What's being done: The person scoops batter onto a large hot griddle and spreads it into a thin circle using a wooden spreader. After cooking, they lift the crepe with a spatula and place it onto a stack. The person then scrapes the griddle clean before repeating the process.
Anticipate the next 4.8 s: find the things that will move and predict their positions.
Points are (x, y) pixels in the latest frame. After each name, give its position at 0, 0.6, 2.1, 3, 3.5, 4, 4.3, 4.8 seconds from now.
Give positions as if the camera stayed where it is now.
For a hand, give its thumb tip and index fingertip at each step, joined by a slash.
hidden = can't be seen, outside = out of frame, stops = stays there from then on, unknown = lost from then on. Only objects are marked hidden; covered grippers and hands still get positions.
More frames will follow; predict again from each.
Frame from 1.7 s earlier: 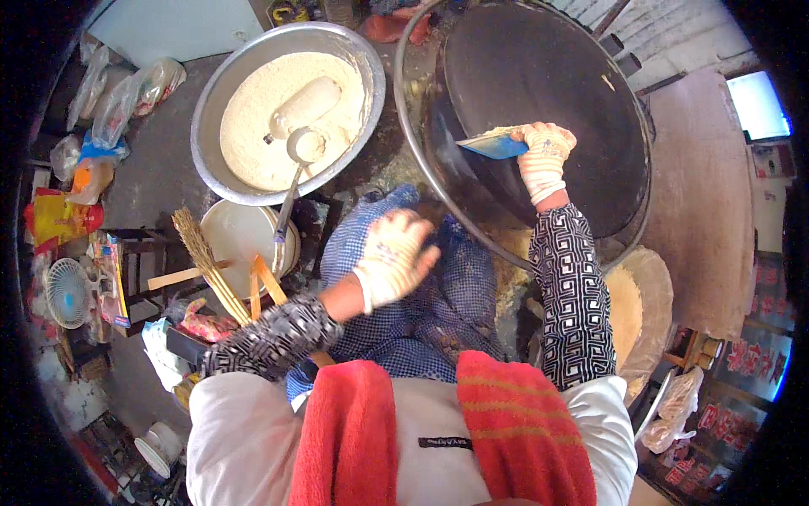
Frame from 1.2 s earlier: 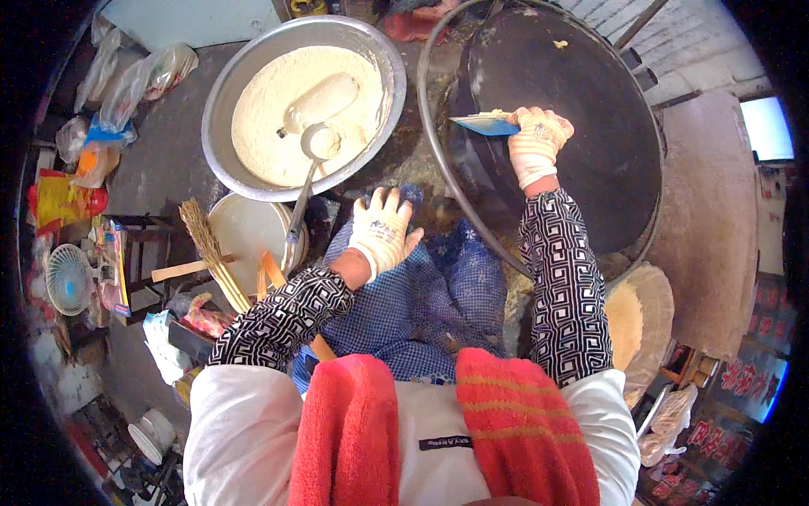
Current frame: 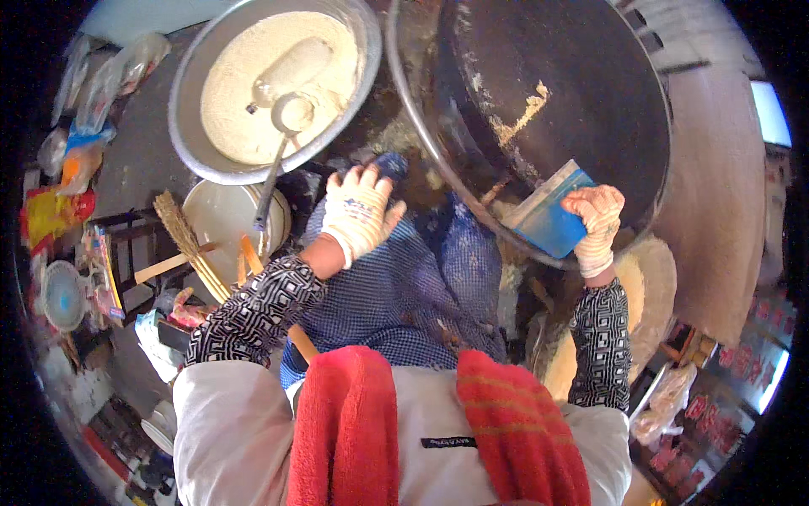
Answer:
blue scraper: (551, 211) (503, 119) (525, 399) hidden hidden hidden hidden hidden
long curved wooden spreader: (274, 296) (274, 296) hidden (321, 335) (306, 297) (468, 154) (517, 144) (532, 143)
flat wooden stick: (243, 268) (243, 268) (243, 268) (243, 268) (323, 308) (338, 286) stops
metal ladle with blue handle: (278, 157) (278, 157) (278, 157) (278, 157) (278, 157) (336, 134) (345, 93) (343, 124)
left hand: (400, 209)/(385, 182) (397, 200)/(386, 174) (535, 251)/(525, 231) (447, 412)/(451, 401) (335, 331)/(351, 334) (345, 150)/(348, 163) (340, 126)/(331, 107) (337, 156)/(337, 145)
right hand: (565, 205)/(564, 200) (526, 155)/(524, 140) (511, 400)/(519, 410) (354, 316)/(345, 295) (435, 278)/(420, 254) (467, 267)/(459, 278) (484, 265)/(480, 274) (491, 268)/(487, 271)

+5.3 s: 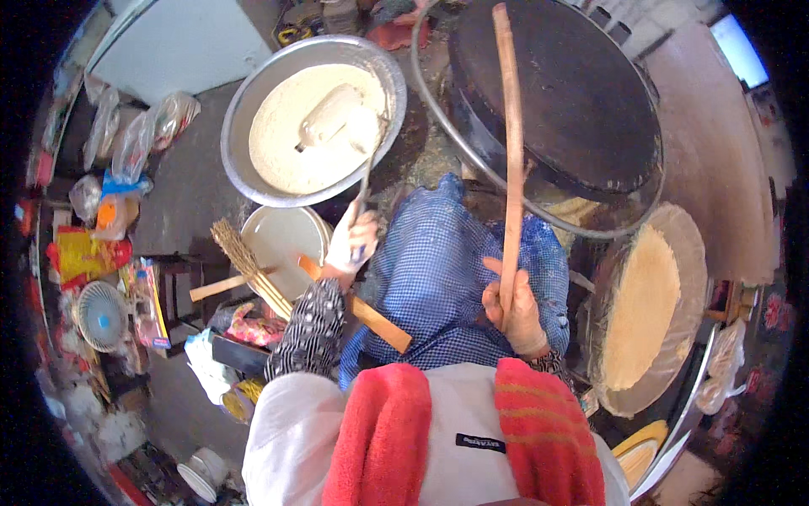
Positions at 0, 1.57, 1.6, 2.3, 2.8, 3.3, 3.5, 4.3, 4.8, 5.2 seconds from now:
long curved wooden spreader: (514, 158) (621, 134) (620, 133) (525, 121) (545, 128) (583, 138) (600, 141) (613, 146) (590, 138) (605, 145)
metal ladle with blue handle: (369, 171) (567, 132) (565, 136) (319, 181) (351, 212) stops
left hand: (355, 200)/(362, 215) (462, 147)/(495, 130) (460, 152)/(492, 136) (308, 210)/(303, 192) (495, 207)/(498, 180) (531, 208)/(533, 182) (529, 216)/(528, 194) (513, 195)/(509, 174) (485, 167)/(481, 150) (515, 210)/(512, 181)
right hand: (511, 273)/(490, 272) (578, 192)/(583, 201) (576, 193)/(581, 201) (559, 194)/(567, 198) (560, 189)/(566, 194) (597, 191)/(604, 198) (601, 202)/(607, 209) (609, 204)/(612, 213) (600, 208)/(606, 217) (605, 209)/(610, 212)

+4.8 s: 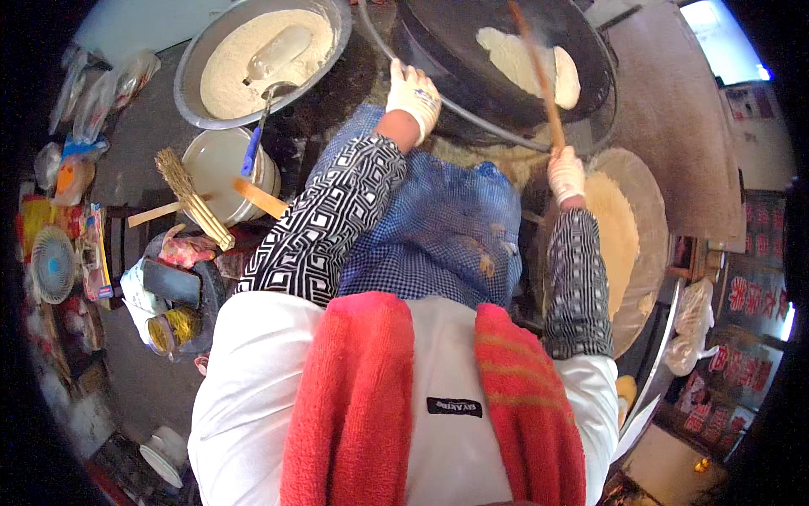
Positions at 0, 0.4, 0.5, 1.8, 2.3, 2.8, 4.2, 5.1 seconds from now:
long curved wooden spreader: (541, 76) (558, 84) (547, 73) (524, 91) (569, 84) (551, 93) (571, 91) (580, 100)
large round griddle with ring rail: (503, 38) (501, 28) (497, 24) (506, 45) (514, 45) (498, 41) (511, 39) (522, 48)
left hand: (424, 97)/(420, 83) (459, 142)/(454, 112) (449, 139)/(446, 109) (397, 96)/(388, 69) (471, 156)/(473, 126) (436, 140)/(434, 103) (453, 145)/(451, 120) (477, 152)/(471, 126)
right hand: (555, 146)/(563, 157) (561, 148)/(567, 152) (551, 145)/(558, 147) (558, 161)/(563, 166) (575, 156)/(581, 161) (571, 145)/(571, 154) (578, 164)/(584, 168) (588, 171)/(593, 176)

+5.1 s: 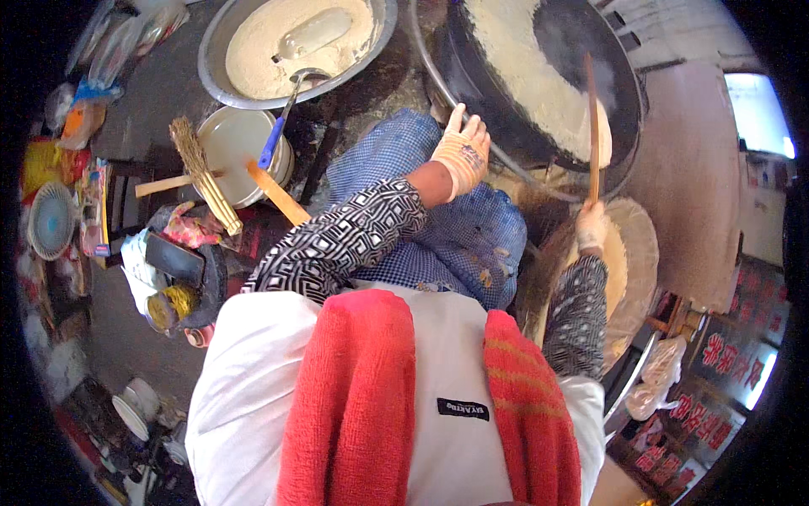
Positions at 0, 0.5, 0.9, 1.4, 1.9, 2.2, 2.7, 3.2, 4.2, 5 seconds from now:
long curved wooden spreader: (594, 129) (566, 128) (588, 139) (571, 125) (586, 117) (581, 113) (591, 126) (583, 113) (591, 127) (592, 113)
large round griddle with ring rail: (550, 66) (551, 71) (541, 114) (540, 75) (539, 59) (540, 59) (546, 57) (549, 57) (558, 62) (545, 48)
left hand: (479, 159)/(479, 132) (447, 126)/(447, 97) (434, 98)/(429, 64) (453, 129)/(455, 103) (461, 156)/(471, 129) (457, 151)/(461, 121) (444, 119)/(443, 91) (440, 104)/(436, 84) (453, 107)/(453, 94) (448, 119)/(448, 91)
right hand: (585, 200)/(588, 205) (570, 186)/(572, 197) (580, 176)/(585, 184) (568, 176)/(573, 186) (577, 191)/(579, 200) (577, 190)/(581, 198) (589, 194)/(589, 205) (578, 195)/(581, 201) (588, 198)/(590, 207) (581, 182)/(587, 191)

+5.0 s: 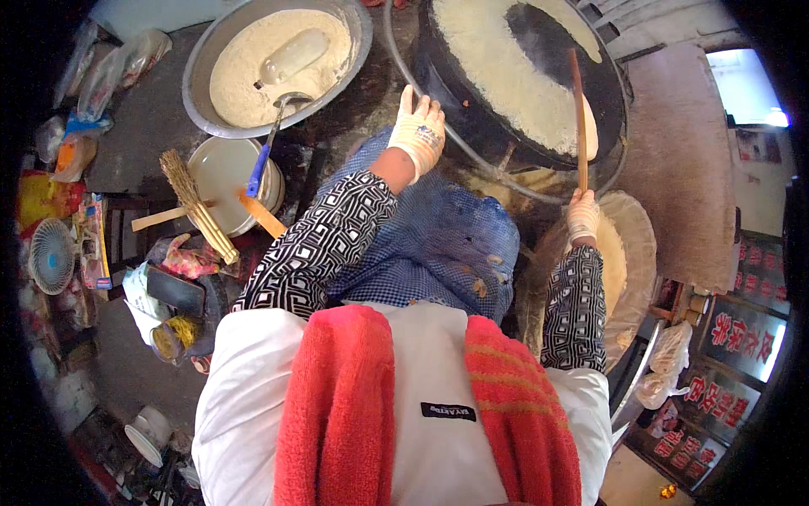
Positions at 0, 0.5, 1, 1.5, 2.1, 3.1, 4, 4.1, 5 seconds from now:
long curved wooden spreader: (580, 121) (583, 138) (566, 121) (551, 97) (551, 102) (563, 119) (571, 137) (574, 130) (521, 133)
large round griddle with ring rail: (528, 61) (533, 70) (523, 64) (530, 42) (522, 43) (530, 49) (532, 67) stops
left hand: (436, 139)/(435, 111) (428, 118)/(424, 91) (452, 174)/(458, 140) (406, 122)/(413, 92) (369, 86)/(371, 60) (400, 127)/(404, 94) (450, 163)/(450, 135) (441, 157)/(444, 130) (412, 128)/(417, 93)
right hand: (573, 192)/(579, 200) (584, 209)/(583, 218) (560, 188)/(565, 192) (547, 166)/(551, 172) (542, 167)/(544, 174) (557, 181)/(559, 187) (562, 207)/(567, 213) (568, 200)/(572, 207) (535, 234)/(543, 238)

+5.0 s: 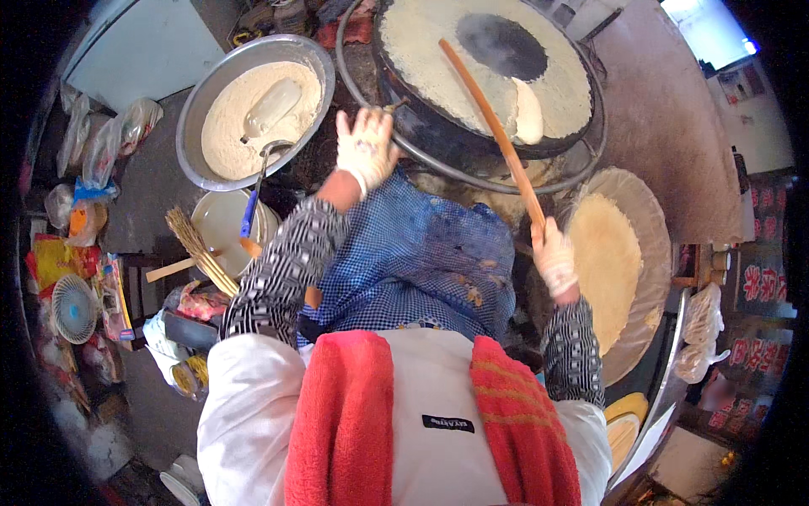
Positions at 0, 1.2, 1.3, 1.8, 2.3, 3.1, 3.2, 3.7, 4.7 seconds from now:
long curved wooden spreader: (497, 129) (535, 110) (545, 105) (538, 110) (550, 104) (506, 90) (522, 87) (500, 92) (530, 96)
large round griddle with ring rail: (487, 59) (498, 72) (494, 72) (501, 73) (493, 78) (486, 47) (486, 45) (473, 45) (486, 50)
left hand: (391, 151)/(387, 117) (389, 143)/(386, 119) (385, 138)/(380, 116) (430, 167)/(433, 139) (392, 141)/(387, 114) (399, 175)/(398, 139) (385, 163)/(382, 129) (331, 115)/(327, 91) (356, 132)/(348, 104)
right hand: (536, 224)/(545, 227) (568, 186)/(576, 188) (574, 181)/(580, 189) (576, 173)/(582, 183) (576, 176)/(578, 185) (535, 159)/(542, 166) (536, 149)/(542, 157) (527, 154)/(533, 161) (552, 166)/(556, 172)

